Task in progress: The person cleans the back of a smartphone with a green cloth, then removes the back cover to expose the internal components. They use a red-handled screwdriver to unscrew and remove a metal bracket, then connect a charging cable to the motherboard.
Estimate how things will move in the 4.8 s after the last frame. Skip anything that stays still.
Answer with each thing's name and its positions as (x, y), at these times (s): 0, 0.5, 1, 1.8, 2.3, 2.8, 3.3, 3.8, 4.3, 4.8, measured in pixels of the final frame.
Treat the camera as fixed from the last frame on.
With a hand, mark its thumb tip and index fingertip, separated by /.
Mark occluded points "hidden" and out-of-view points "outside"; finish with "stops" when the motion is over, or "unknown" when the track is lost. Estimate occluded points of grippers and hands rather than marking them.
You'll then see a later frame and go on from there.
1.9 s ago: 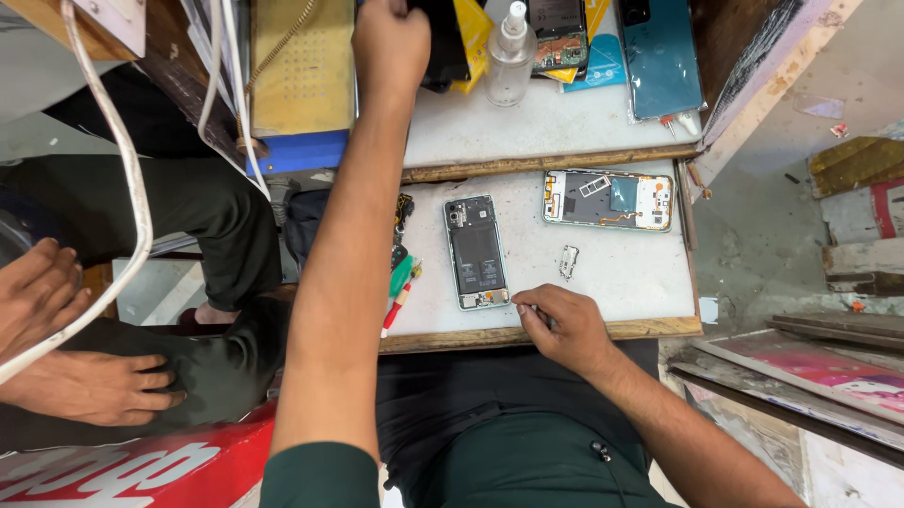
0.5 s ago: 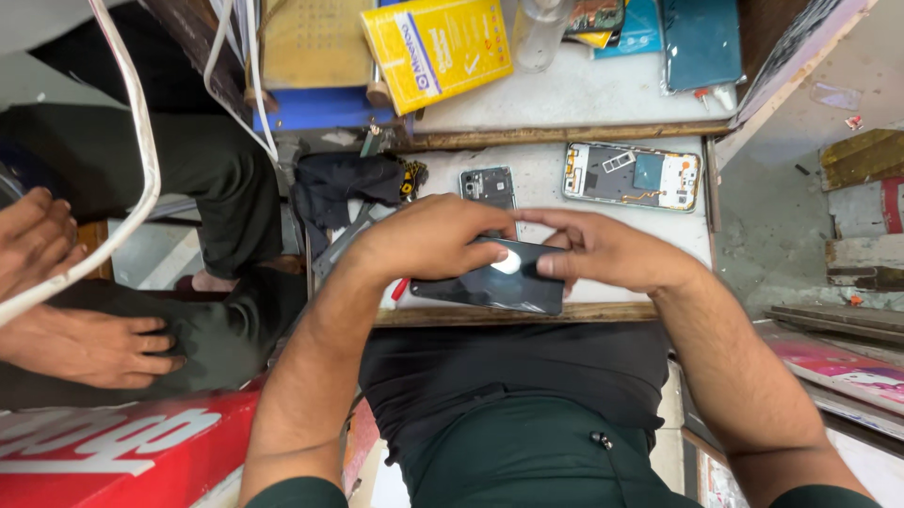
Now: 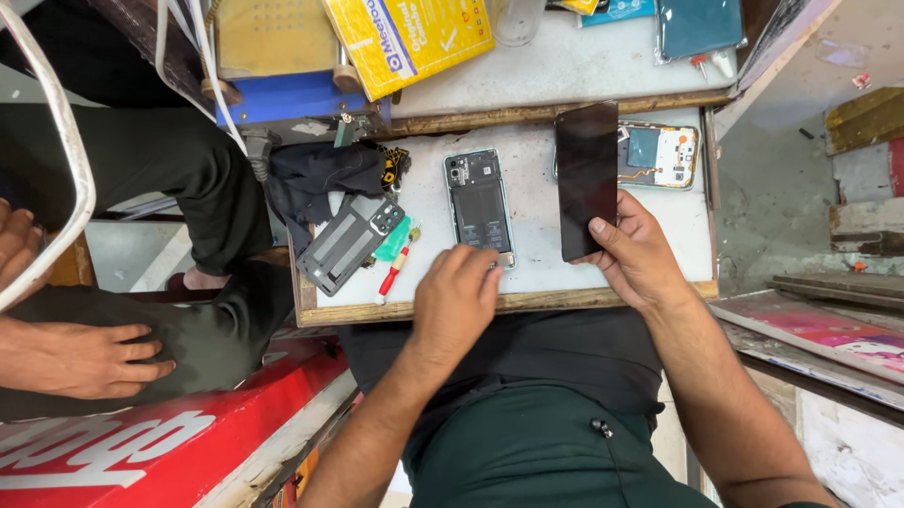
black display panel: (588, 181) (588, 191) (599, 204) (587, 202) (579, 192) (531, 272) (576, 388) (572, 216) (550, 209) (555, 212)
left hand: (500, 266)/(493, 250) (510, 276)/(496, 260) (502, 274)/(492, 260) (500, 306)/(490, 270) (505, 297)/(503, 262) (511, 295)/(511, 273) (501, 306)/(489, 307) (486, 286)/(481, 268) (484, 285)/(480, 269) (498, 298)/(505, 268)
right hand: (595, 221)/(586, 195) (591, 232)/(586, 205) (586, 241)/(579, 210) (581, 240)/(572, 207) (574, 231)/(566, 196) (552, 260)/(552, 248) (556, 345)/(562, 333) (564, 264)/(569, 227) (548, 251)/(549, 215) (552, 252)/(557, 219)

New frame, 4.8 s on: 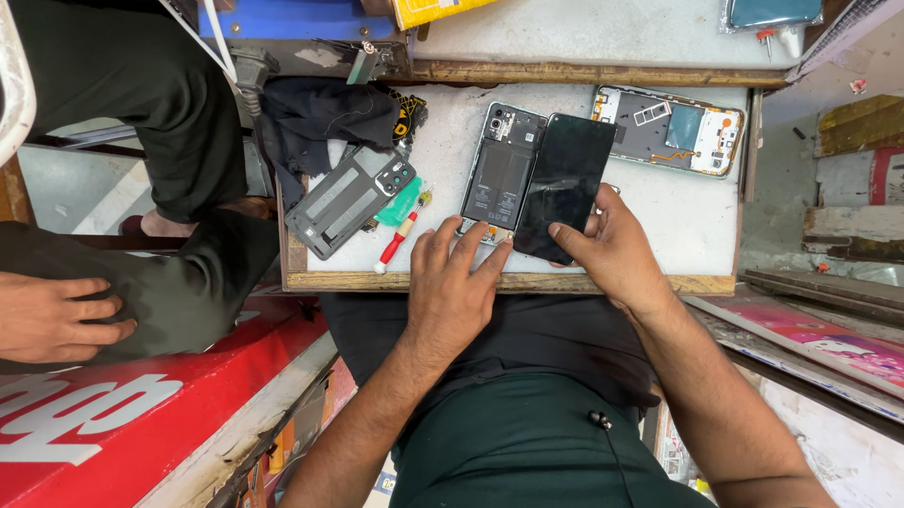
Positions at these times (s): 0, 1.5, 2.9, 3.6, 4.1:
left hand: (494, 272)/(505, 242) (487, 249)/(467, 240) (488, 250)/(472, 251) (483, 247)/(467, 252) (483, 244)/(469, 232)
right hand: (554, 229)/(562, 195) (545, 240)/(552, 208) (542, 232)/(561, 225) stops

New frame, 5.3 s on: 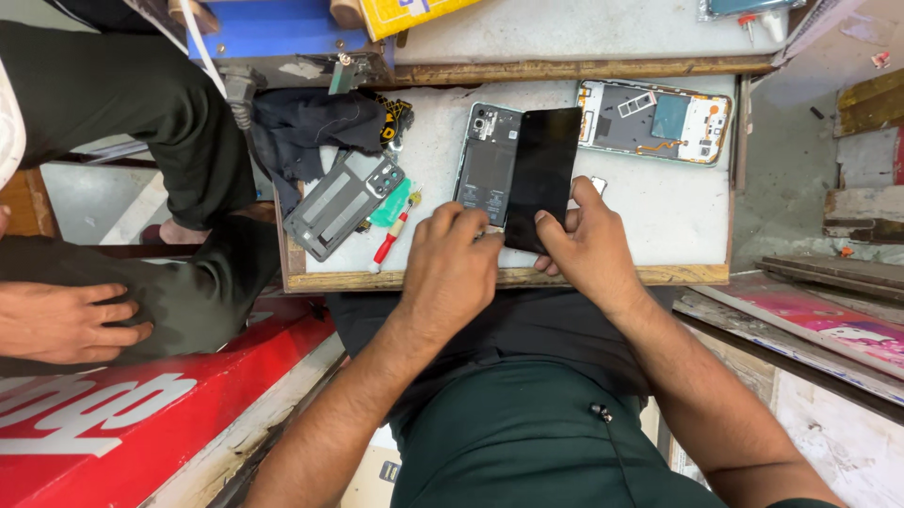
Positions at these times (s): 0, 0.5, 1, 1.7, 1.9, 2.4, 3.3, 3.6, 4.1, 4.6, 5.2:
gold braided charging cable: hidden hidden hidden hidden hidden hidden outside outside outside (253, 152) (198, 242)
white charging cable: (198, 42) (198, 42) (198, 42) (198, 42) (198, 42) (198, 42) (208, 93) (273, 192) (315, 150) stops
left hand: (492, 251)/(496, 236) (491, 243)/(471, 244) (481, 249)/(466, 259) (481, 252)/(462, 259) (485, 248)/(456, 252) (269, 160)/(255, 151) (217, 207)/(206, 199) (228, 184)/(224, 142) outside (270, 279)/(264, 283) (230, 301)/(213, 281)
right hand: (539, 216)/(554, 206) (532, 222)/(554, 217) (527, 234)/(548, 223) (533, 236)/(550, 225) (545, 238)/(556, 215) (567, 246)/(568, 236) (496, 329)/(495, 322) (481, 303)/(478, 294) (497, 305)/(495, 297) (482, 319)/(478, 312) (465, 369)/(467, 369)

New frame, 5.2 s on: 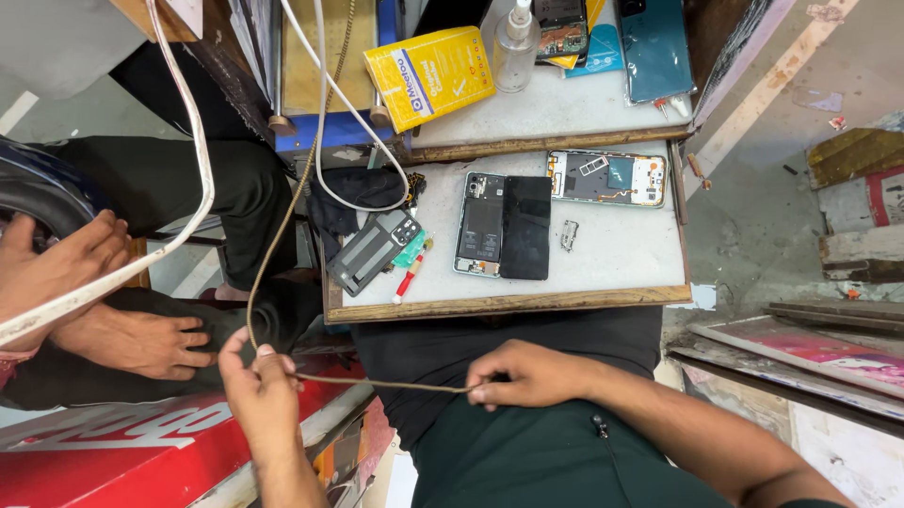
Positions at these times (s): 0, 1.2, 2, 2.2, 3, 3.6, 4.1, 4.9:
gold braided charging cable: (257, 289) (312, 261) (320, 214) (318, 212) (316, 214) (313, 203) stops
left hand: (272, 347)/(259, 330) (458, 308)/(472, 293) (487, 298)/(473, 296) (485, 298)/(470, 298) (486, 298)/(467, 292) (465, 300)/(460, 295) (463, 302)/(459, 297) (441, 283)/(436, 279)
right hand: (478, 401)/(480, 403) (481, 377)/(462, 367) (508, 232)/(489, 194) (521, 206)/(503, 183) (534, 196)/(515, 183) (568, 213)/(536, 186) (623, 247)/(599, 239) (578, 263)/(578, 244)

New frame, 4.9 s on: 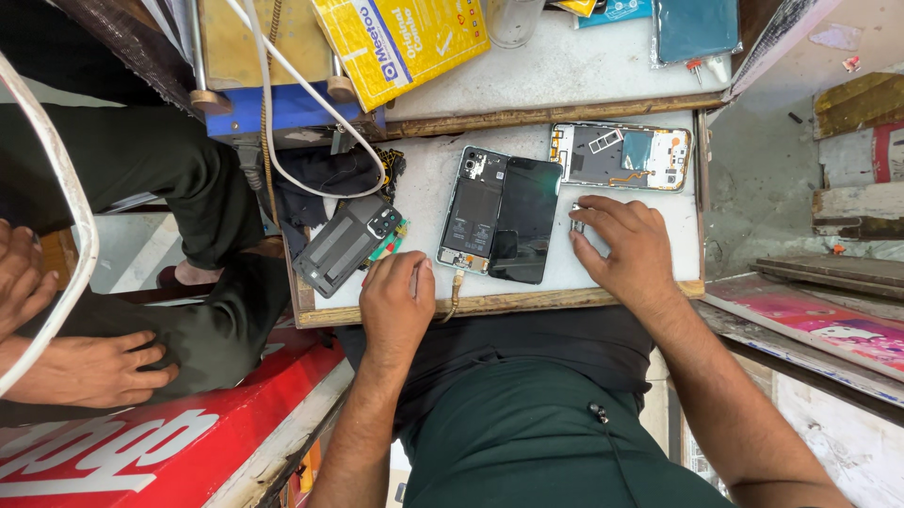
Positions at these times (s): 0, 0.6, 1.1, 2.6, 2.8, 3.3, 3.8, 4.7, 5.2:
left hand: (426, 262)/(421, 257) (439, 253)/(430, 240) (474, 243)/(454, 212) (486, 268)/(438, 199) (486, 269)/(437, 200) (479, 277)/(432, 204) (465, 259)/(428, 204) (459, 239)/(436, 198) (460, 238)/(438, 198)
right hand: (575, 237)/(576, 216) (587, 233)/(579, 219) (586, 233)/(579, 219) (482, 166)/(465, 143) (491, 162)/(471, 144) (519, 166)/(497, 149) (478, 171)/(463, 150) (486, 166)/(463, 150) (515, 171)/(488, 155)

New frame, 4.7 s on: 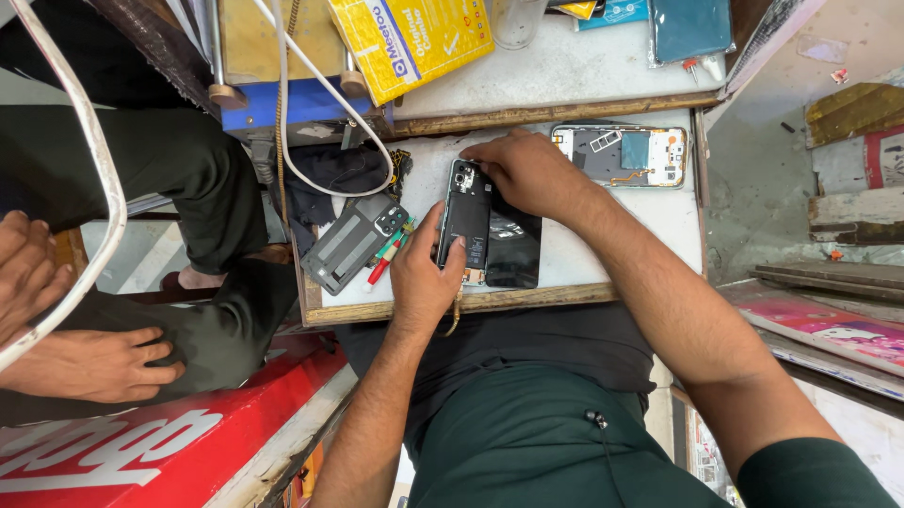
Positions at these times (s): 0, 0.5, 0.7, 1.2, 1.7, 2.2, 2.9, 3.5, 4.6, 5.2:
red-handled screwdriver: (383, 262) (383, 262) (383, 262) (383, 262) (384, 266) (385, 270) (366, 248) (430, 210) (480, 188) (486, 182)
left hand: (462, 243)/(439, 202) (463, 242)/(441, 201) (461, 242)/(438, 201) (461, 244)/(437, 209) (429, 257)/(409, 230) (388, 280)/(374, 265) (369, 255)/(360, 242) (445, 214)/(412, 172) (490, 194)/(487, 162) (500, 190)/(501, 158)
right hand: (488, 170)/(466, 155) (517, 174)/(490, 160) (519, 177)/(494, 163) (510, 172)/(503, 160) (533, 182)/(517, 168) (609, 195)/(614, 137) (637, 196)/(652, 133) (540, 224)/(530, 189) (568, 180)/(542, 167) (562, 188)/(534, 183)

